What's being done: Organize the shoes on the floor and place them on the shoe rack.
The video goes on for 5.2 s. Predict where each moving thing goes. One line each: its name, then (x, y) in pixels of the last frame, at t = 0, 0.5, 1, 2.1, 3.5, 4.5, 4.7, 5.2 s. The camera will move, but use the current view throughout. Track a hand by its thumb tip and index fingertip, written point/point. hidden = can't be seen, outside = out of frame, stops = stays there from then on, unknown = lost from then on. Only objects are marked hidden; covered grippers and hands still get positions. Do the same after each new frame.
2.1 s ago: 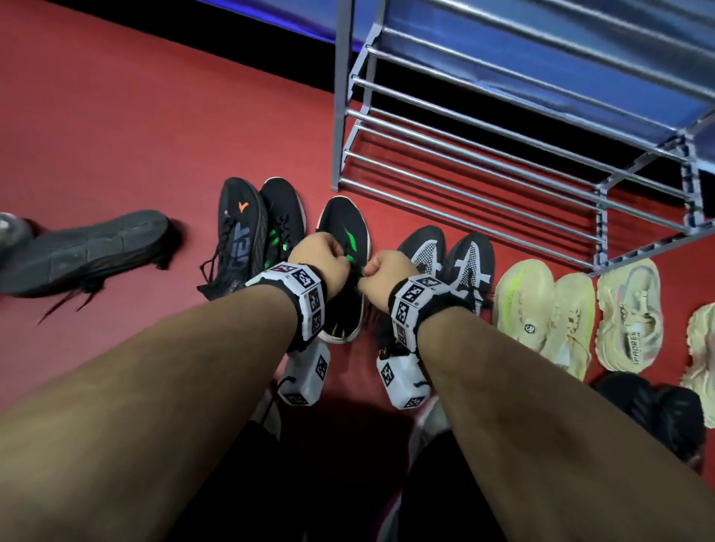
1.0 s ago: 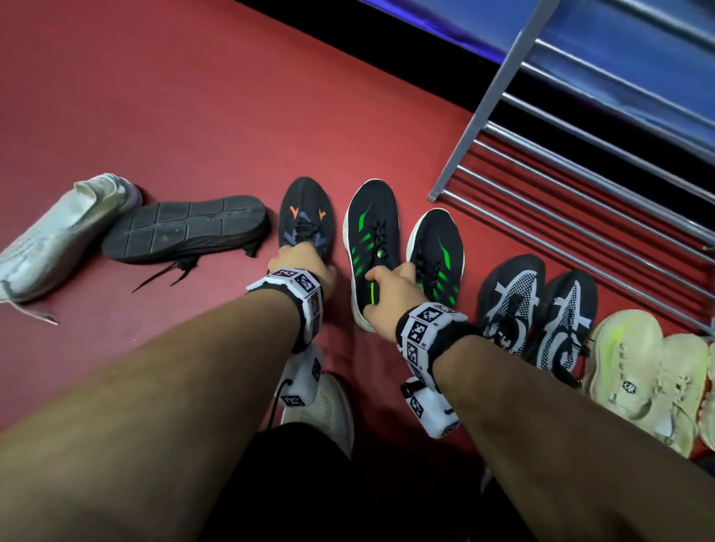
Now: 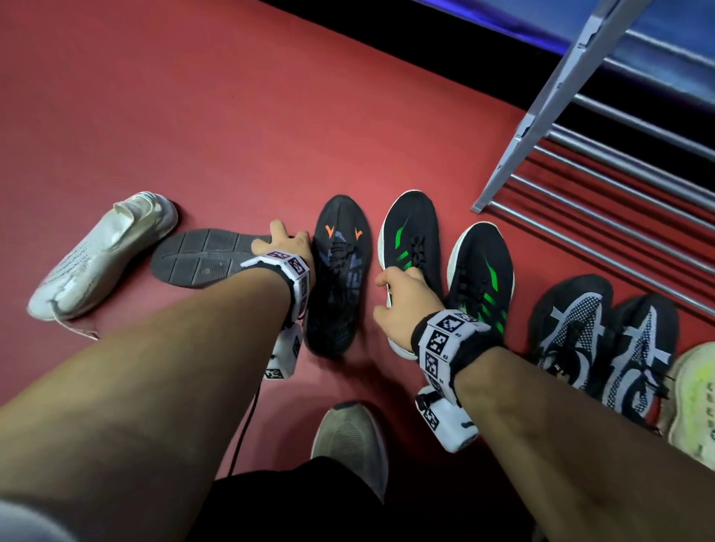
black sneaker with orange marks: (223, 257) (281, 212) (382, 218) (276, 221) (289, 245) stops
white sneaker: (101, 256) (101, 256) (101, 256) (101, 256) (101, 256) (146, 240) (195, 221) (370, 207)
left hand: (301, 263)/(301, 247) (343, 238)/(342, 202) (408, 269)/(384, 271) (257, 258)/(267, 261) (201, 230)/(183, 227) (210, 210)/(170, 209) (243, 214)/(193, 200) (425, 227)/(384, 197)
right hand: (379, 305)/(377, 281) (394, 309)/(392, 282) (424, 294)/(434, 281) (383, 298)/(388, 285) (261, 267)/(263, 243) (294, 255)/(293, 234) (314, 251)/(319, 235) (450, 243)/(462, 231)

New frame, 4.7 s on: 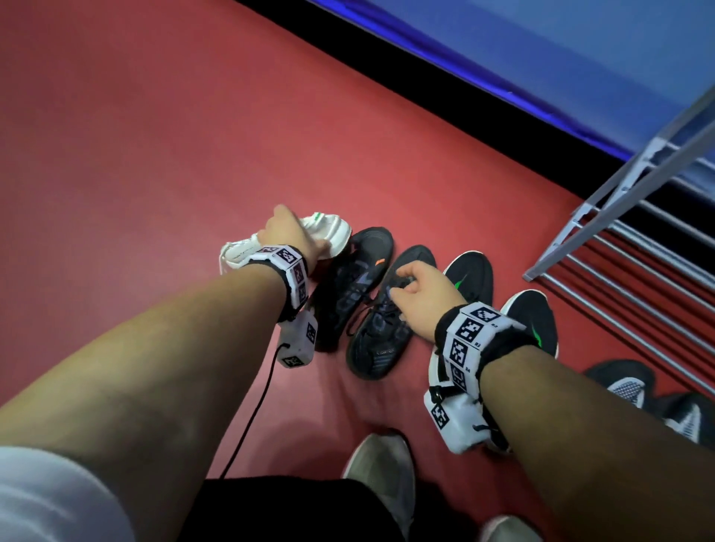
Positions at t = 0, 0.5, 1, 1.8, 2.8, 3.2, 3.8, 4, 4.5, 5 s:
white sneaker: (286, 241) (461, 264) outside outside outside outside outside outside outside outside
left hand: (332, 243)/(294, 225) (503, 285)/(473, 255) outside outside outside outside outside outside outside outside
right hand: (390, 286)/(393, 274) (522, 302)/(531, 294) outside outside outside outside outside outside outside outside

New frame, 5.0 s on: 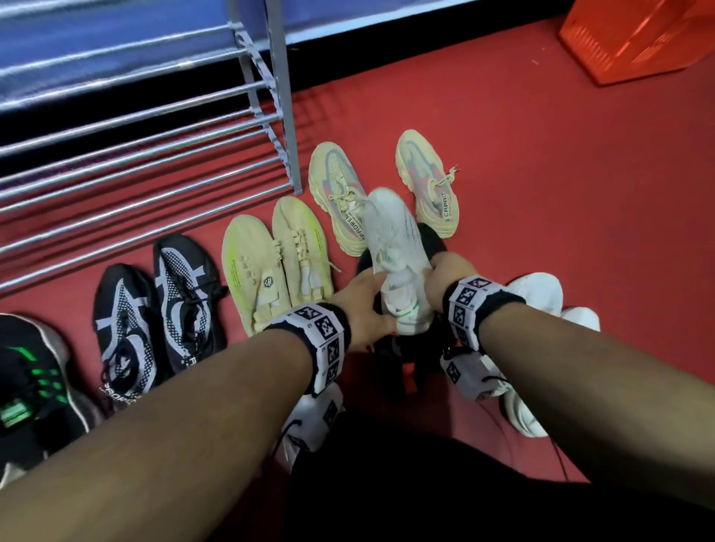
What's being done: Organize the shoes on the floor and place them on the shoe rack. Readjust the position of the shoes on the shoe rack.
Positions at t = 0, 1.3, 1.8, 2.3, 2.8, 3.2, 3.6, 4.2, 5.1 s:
white sneaker: (398, 259) (340, 350) hidden hidden hidden hidden hidden hidden hidden
left hand: (405, 319)/(405, 276) (51, 366)/(58, 351) outside unknown
right hand: (428, 274)/(428, 274) (148, 299)/(159, 281) outside unknown

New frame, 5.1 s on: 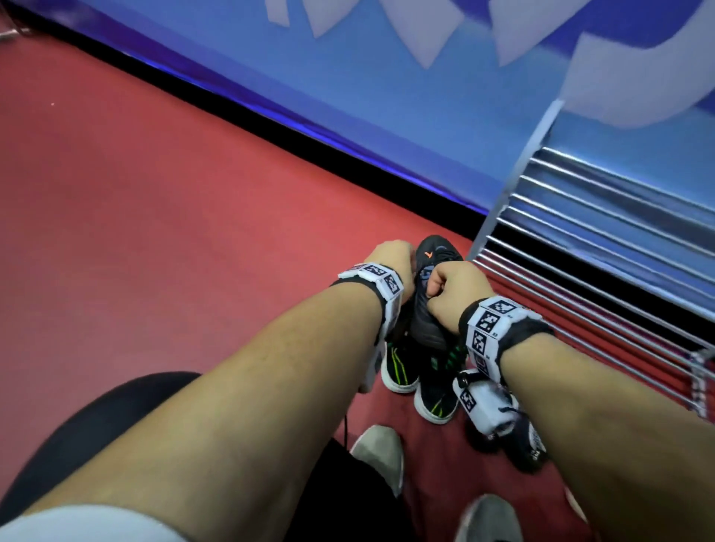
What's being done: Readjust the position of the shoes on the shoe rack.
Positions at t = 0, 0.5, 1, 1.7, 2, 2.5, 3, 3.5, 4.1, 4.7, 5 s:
black sneaker with orange marks: (430, 296) (551, 275) (659, 233) (645, 216) (638, 218) (641, 219) (642, 210) (641, 206) (639, 206) (630, 220) (630, 220)
black sneaker with orange marks: (402, 313) (516, 291) (631, 245) (601, 202) (600, 196) (597, 192) (598, 183) (596, 182) (582, 181) (566, 201) (566, 201)
left hand: (409, 277)/(411, 270) (544, 234)/(560, 238) (702, 172)/(705, 174) (593, 201)/(598, 205) (597, 254)/(615, 215) (596, 232)/(603, 203) (611, 219)/(609, 200) (606, 204)/(595, 192) (596, 224)/(586, 208) (487, 297)/(480, 288) (430, 338)/(428, 334)
right hand: (442, 299)/(431, 297) (585, 289)/(572, 283) (701, 258)/(706, 249) (648, 237)/(644, 222) (658, 224)/(667, 201) (627, 232)/(658, 217) (633, 230)/(674, 206) (632, 228)/(653, 229) (623, 235)/(665, 226) (486, 324)/(500, 309) (448, 359)/(458, 339)

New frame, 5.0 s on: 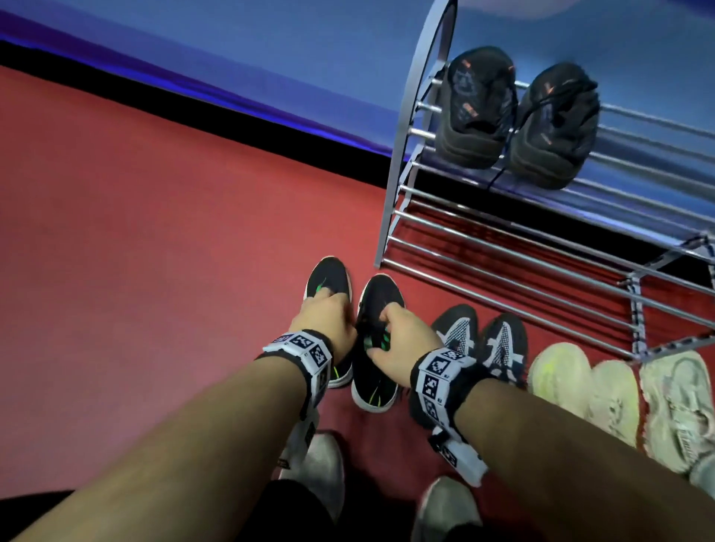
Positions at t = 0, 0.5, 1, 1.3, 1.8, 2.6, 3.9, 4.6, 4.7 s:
black sneaker with green stripes: (328, 302) (328, 302) (333, 318) (332, 328) (328, 330) (340, 334) (441, 262) (432, 265) (433, 265)
black sneaker with green stripes: (377, 341) (377, 341) (380, 337) (379, 336) (379, 337) (387, 334) (484, 267) stops
left hand: (347, 324)/(345, 319) (352, 369)/(335, 344) (350, 356)/(344, 354) (338, 376)/(330, 375) (335, 383)/(310, 356) (341, 338)/(327, 333) (419, 302)/(403, 284) (412, 304)/(405, 318) (409, 301)/(405, 315)
right hand: (369, 347)/(379, 319) (370, 380)/(376, 348) (371, 388)/(373, 388) (365, 388)/(370, 362) (366, 390)/(383, 373) (387, 354)/(410, 332) (484, 313)/(502, 302) (468, 304)/(473, 318) (469, 300)/(473, 320)

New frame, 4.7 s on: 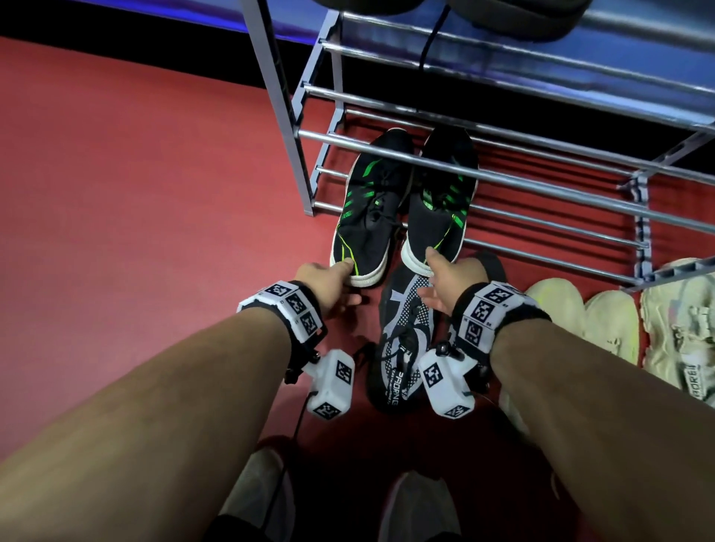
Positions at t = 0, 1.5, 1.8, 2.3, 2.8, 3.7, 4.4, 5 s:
black sneaker with green stripes: (372, 207) (391, 174) stops
black sneaker with green stripes: (440, 201) (426, 186) stops
black and white mesh sneaker: (402, 335) (402, 335) (414, 341) (419, 343) (462, 383) hidden (631, 339) hidden
black and white mesh sneaker: (467, 330) (467, 330) (477, 345) (487, 352) (571, 435) hidden outside hidden
left hand: (349, 260)/(347, 278) (399, 297)/(380, 283) (414, 347)/(387, 325) (406, 346)/(398, 351) (445, 328)/(423, 345) outside/(622, 344) (527, 263)/(506, 259) (633, 211)/(678, 195)
right hand: (427, 247)/(435, 272) (460, 298)/(465, 279) (454, 347)/(491, 326) (454, 354)/(470, 358) (505, 359)/(524, 370) unknown

